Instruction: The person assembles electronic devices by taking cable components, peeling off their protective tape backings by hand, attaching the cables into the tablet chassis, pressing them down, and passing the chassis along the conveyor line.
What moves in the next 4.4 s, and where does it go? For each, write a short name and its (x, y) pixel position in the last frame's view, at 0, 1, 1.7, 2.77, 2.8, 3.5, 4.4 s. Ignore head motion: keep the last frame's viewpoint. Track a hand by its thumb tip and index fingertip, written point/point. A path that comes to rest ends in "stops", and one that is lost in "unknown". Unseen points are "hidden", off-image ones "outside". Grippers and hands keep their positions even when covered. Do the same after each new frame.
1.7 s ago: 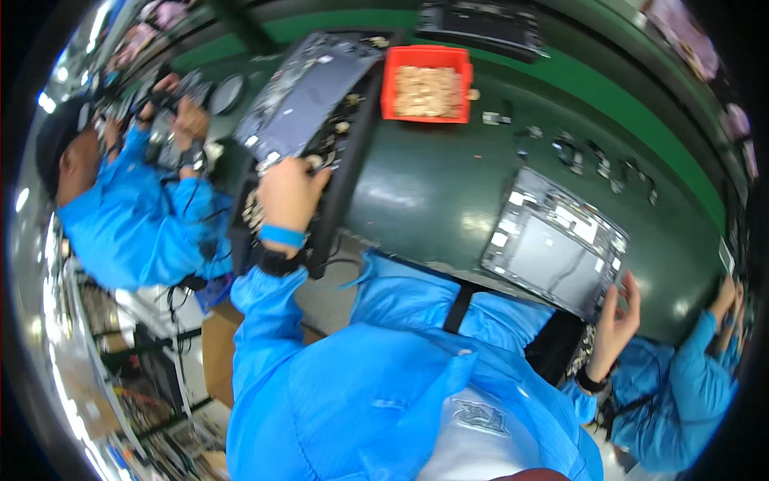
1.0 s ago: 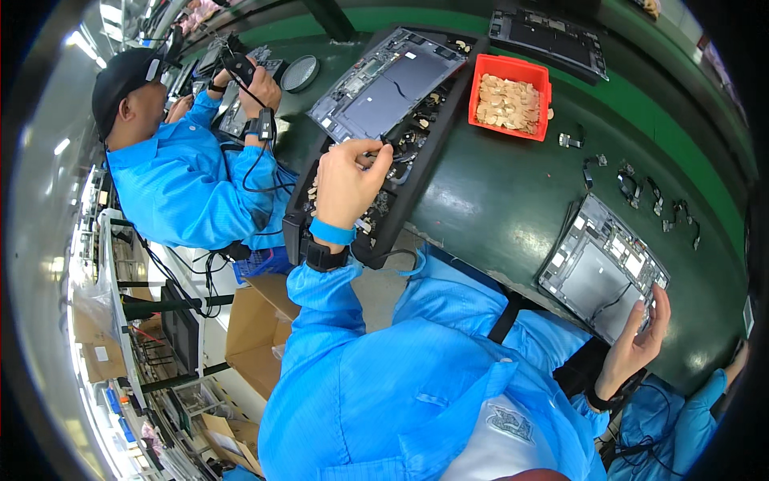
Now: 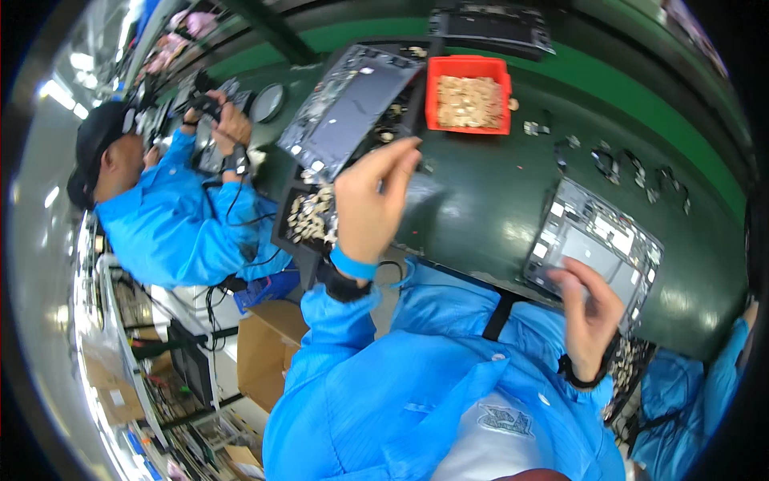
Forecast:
black flex cable: (422, 159) (559, 227) (549, 225) (563, 210) (567, 210) (572, 199) (643, 281)
left hand: (412, 157)/(407, 140) (550, 217)/(556, 196) (539, 223)/(542, 209) (537, 189)/(545, 169) (545, 213)/(556, 195) (465, 104)/(464, 91) (614, 248)/(635, 253)
right hand: (564, 279)/(563, 263) (569, 245)/(562, 220) (555, 243)/(550, 222) (568, 220)/(563, 202) (568, 220)/(563, 205) (574, 224)/(571, 203) (647, 278)/(646, 271)

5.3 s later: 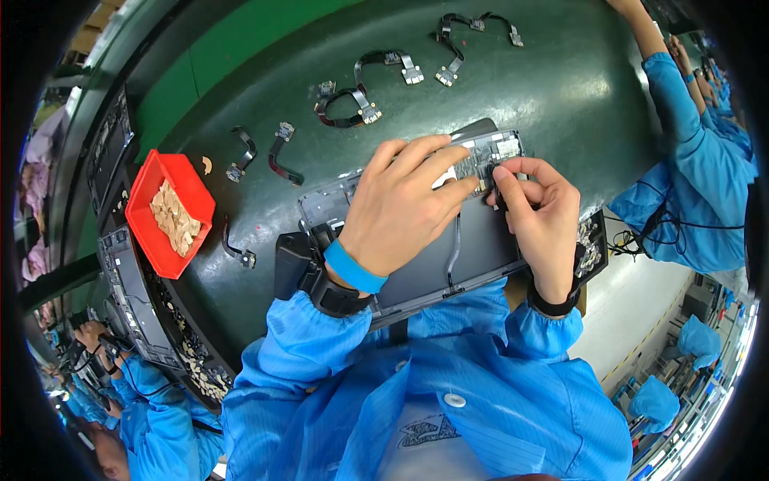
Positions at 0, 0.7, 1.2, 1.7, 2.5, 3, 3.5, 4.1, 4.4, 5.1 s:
black flex cable: (493, 190) (486, 182) (483, 188) (483, 185) (484, 187) (486, 182) (486, 184) (493, 183) (493, 187) (513, 207)
left hand: (450, 202)/(471, 181) (452, 196)/(471, 181) (450, 203)/(468, 186) (450, 201)/(469, 183) (452, 201)/(470, 184) (455, 196)/(472, 180) (456, 196)/(473, 181) (465, 187)/(471, 179) (461, 187)/(478, 172) (503, 217)/(504, 203)
right hand: (501, 176)/(499, 174) (492, 170)/(492, 178) (490, 177)/(490, 185) (488, 176)/(490, 185) (488, 177)/(489, 183) (491, 171)/(486, 177) (491, 172)/(487, 178) (497, 167)/(494, 177) (495, 167)/(497, 174) (520, 182)/(523, 165)

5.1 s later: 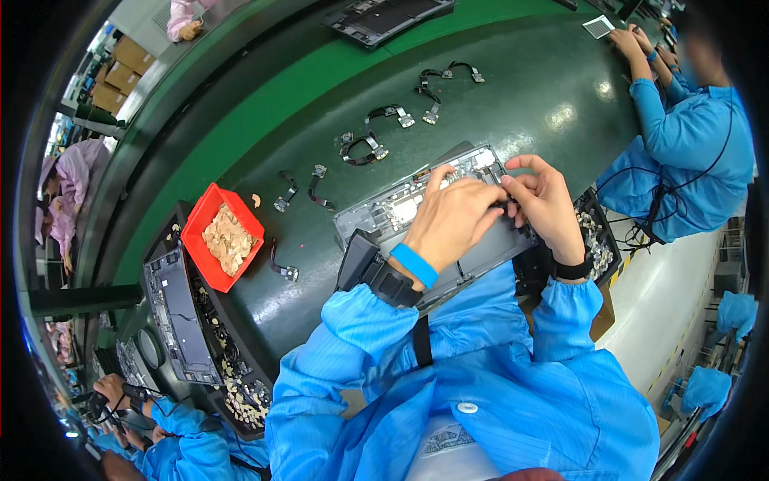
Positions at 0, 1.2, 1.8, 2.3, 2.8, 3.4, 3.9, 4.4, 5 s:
open grey tablet chassis: (435, 226) (435, 226) (423, 226) (427, 236) (254, 83) (143, 198) stops
open grey tablet chassis: (180, 316) (180, 316) (180, 316) (180, 316) (180, 316) (183, 315) (160, 310) (357, 250) (456, 216)
left hand: (495, 210)/(494, 199) (500, 210)/(501, 201) (487, 257)/(492, 206) (534, 255)/(523, 186) (318, 379)/(236, 342) (195, 360)/(213, 368) (164, 357)/(163, 349) (264, 333)/(236, 305) (306, 313)/(291, 300)
right hand: (505, 181)/(505, 169) (527, 195)/(524, 192) (507, 196)/(512, 193) (560, 196)/(555, 162) (297, 27)/(299, 24) (256, 151)/(240, 148) (371, 178)/(345, 173) (479, 104)/(421, 127) (520, 172)/(509, 169)

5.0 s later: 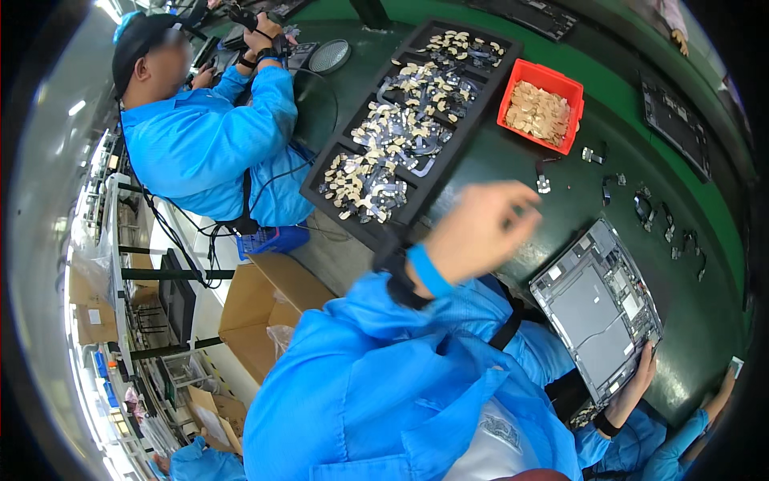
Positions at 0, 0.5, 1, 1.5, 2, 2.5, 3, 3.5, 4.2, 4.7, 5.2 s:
black flex cable: hidden hidden (600, 310) (620, 340) (599, 329) (595, 298) (598, 286) (613, 264) (640, 268) (623, 243) (625, 226)
beige tape backing: hidden hidden (604, 296) (620, 332) hidden hidden hidden hidden hidden hidden hidden
left hand: (537, 222)/(534, 200) (430, 120)/(433, 114) (573, 329)/(599, 320) (589, 356)/(613, 335) (595, 323)/(614, 314) (588, 293)/(601, 278) (590, 288)/(600, 270) (571, 140)/(571, 128) (624, 293)/(642, 285) (612, 243)/(619, 237) (611, 218)/(613, 211)
right hand: (649, 347)/(644, 337) (665, 325)/(666, 314) (617, 330)/(593, 321) (628, 339)/(618, 319) (598, 343)/(594, 330) (589, 312)/(589, 288) (593, 306)/(600, 281) (617, 290)/(617, 264) (629, 306)/(631, 293) (624, 267)/(626, 253) (680, 228)/(675, 204)

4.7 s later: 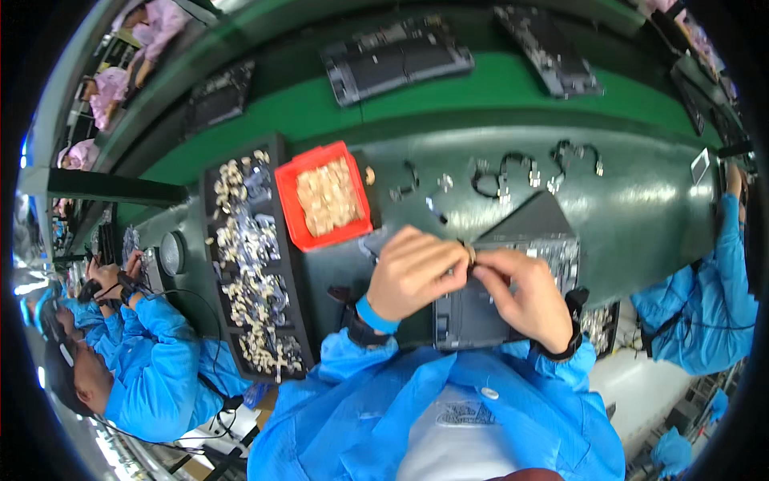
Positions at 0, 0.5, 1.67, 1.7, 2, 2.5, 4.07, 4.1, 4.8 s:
open grey tablet chassis: (547, 51) (547, 51) (643, 200) (646, 200) (625, 211) hidden hidden hidden hidden
open grey tablet chassis: (396, 60) (396, 60) (396, 60) (396, 60) (396, 60) (335, 75) (649, 200) stops
black flex cable: (469, 255) (452, 256) (415, 294) (417, 294) (423, 297) (430, 306) (451, 324) (455, 320) (473, 309)
beige tape backing: hidden hidden hidden hidden hidden hidden (454, 322) (461, 320) (482, 309)
left hand: (460, 260)/(460, 256) (433, 264)/(432, 254) (403, 307)/(400, 302) (407, 305)/(404, 301) (421, 308)/(416, 304) (423, 318)/(420, 310) (439, 323)/(441, 314) (448, 325)/(450, 315) (472, 312)/(444, 320)
right hand: (483, 275)/(478, 259) (513, 213)/(499, 176) (659, 217)/(660, 217) (659, 218)/(661, 218) (553, 79)/(554, 78) (413, 44)/(419, 47) (542, 316)/(542, 252) (491, 337)/(493, 260) (487, 326)/(471, 303)

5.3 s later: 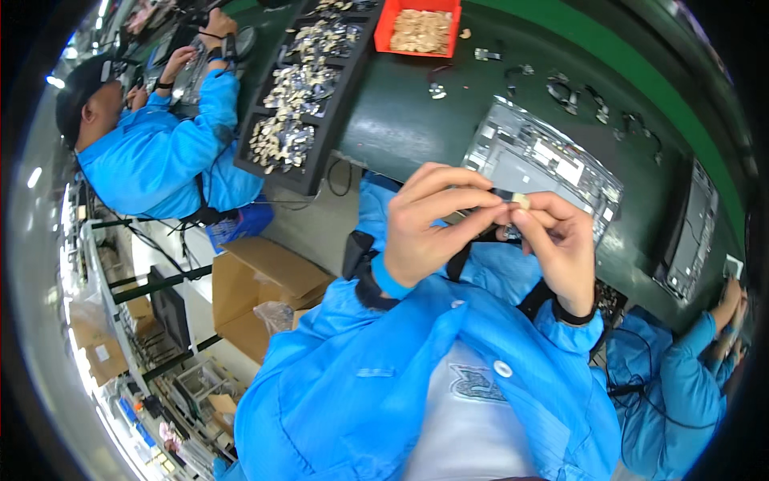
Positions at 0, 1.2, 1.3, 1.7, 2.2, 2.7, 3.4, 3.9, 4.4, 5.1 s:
black flex cable: (509, 200) (512, 230) (514, 229) (499, 207) (549, 179) (606, 231) (599, 216) (591, 211) stops
left hand: (494, 212)/(492, 195) (508, 229)/(508, 221) (510, 228)/(510, 221) (470, 141)/(472, 142) (542, 179)/(534, 167) (572, 240)/(574, 234) (574, 195)/(588, 200) (571, 195)/(585, 195) unknown
right hand: (516, 217)/(508, 206) (516, 226)/(509, 212) (521, 230)/(514, 216) (520, 228)/(516, 215) (553, 216)/(557, 194) (599, 232)/(600, 211) (606, 216)/(606, 217) (598, 209)/(596, 215) (597, 211)/(594, 216) (595, 209)/(590, 213)

